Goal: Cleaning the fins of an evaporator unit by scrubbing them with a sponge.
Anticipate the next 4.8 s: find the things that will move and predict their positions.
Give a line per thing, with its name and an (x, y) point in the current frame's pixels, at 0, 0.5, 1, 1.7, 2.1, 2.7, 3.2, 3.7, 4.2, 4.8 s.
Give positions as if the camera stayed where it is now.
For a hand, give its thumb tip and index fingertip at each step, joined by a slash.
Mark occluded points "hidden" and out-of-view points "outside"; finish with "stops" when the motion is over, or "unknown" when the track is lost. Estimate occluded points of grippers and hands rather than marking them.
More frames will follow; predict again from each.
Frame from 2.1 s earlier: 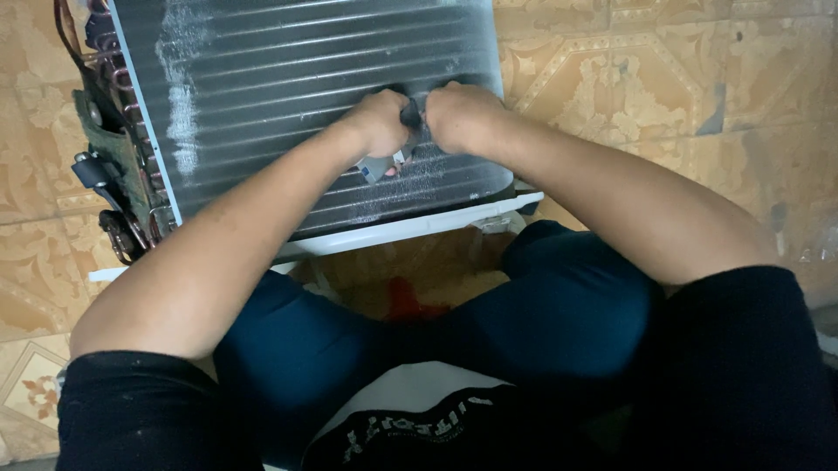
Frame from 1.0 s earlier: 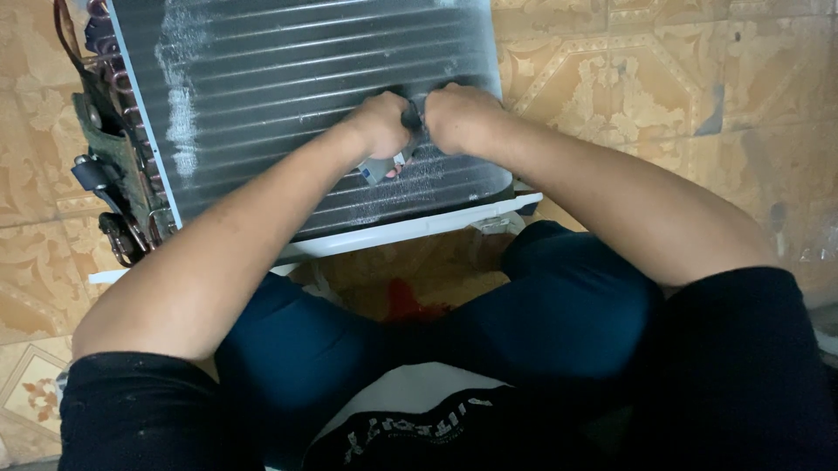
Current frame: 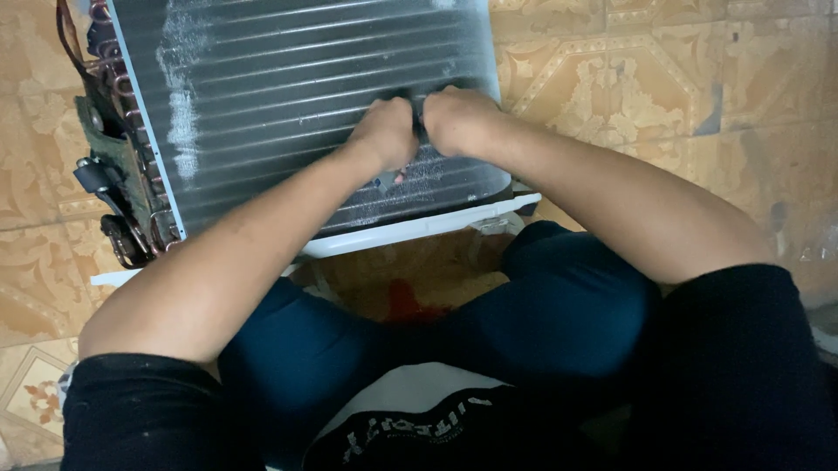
grey scrubbing sponge with blue and white label: (392, 174) (389, 166) (389, 166) (383, 154) (380, 157) (382, 162) (385, 168) (385, 168) (385, 171) (387, 177)
left hand: (409, 146)/(407, 142) (403, 137)/(408, 143) (401, 140)/(405, 142) (405, 121)/(411, 116) (403, 132)/(408, 132) (403, 143)/(408, 143) (405, 152)/(410, 149) (411, 162)/(417, 158) (414, 173)/(415, 164) (418, 173)/(417, 166)
right hand: (446, 123)/(446, 142) (452, 132)/(452, 142) (451, 132)/(451, 143) (434, 117)/(446, 133) (432, 126)/(457, 146) (425, 127)/(456, 152) (446, 137)/(453, 152) (450, 147)/(456, 160) stops

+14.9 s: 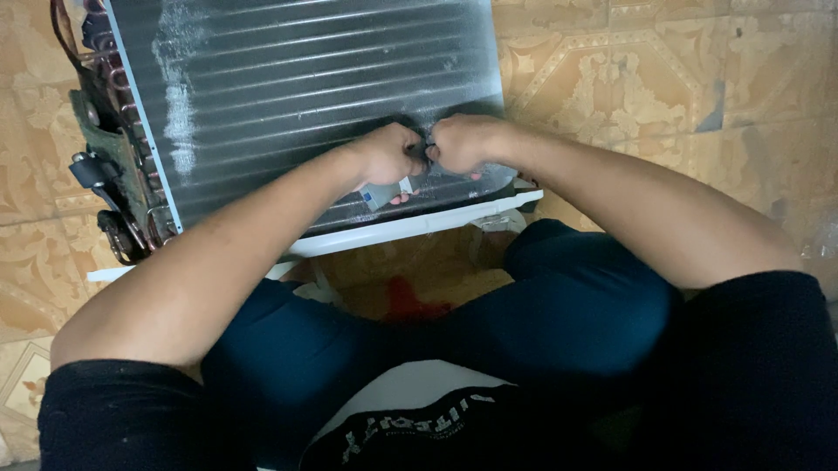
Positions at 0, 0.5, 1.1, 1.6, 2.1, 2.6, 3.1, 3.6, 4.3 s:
left hand: (423, 182)/(427, 177) (423, 177)/(426, 171) (417, 173)/(419, 161) (415, 170)/(417, 159) (422, 183)/(423, 174) (423, 181)/(422, 173) (423, 184)/(428, 178) (419, 179)/(426, 170) (409, 192)/(413, 182)

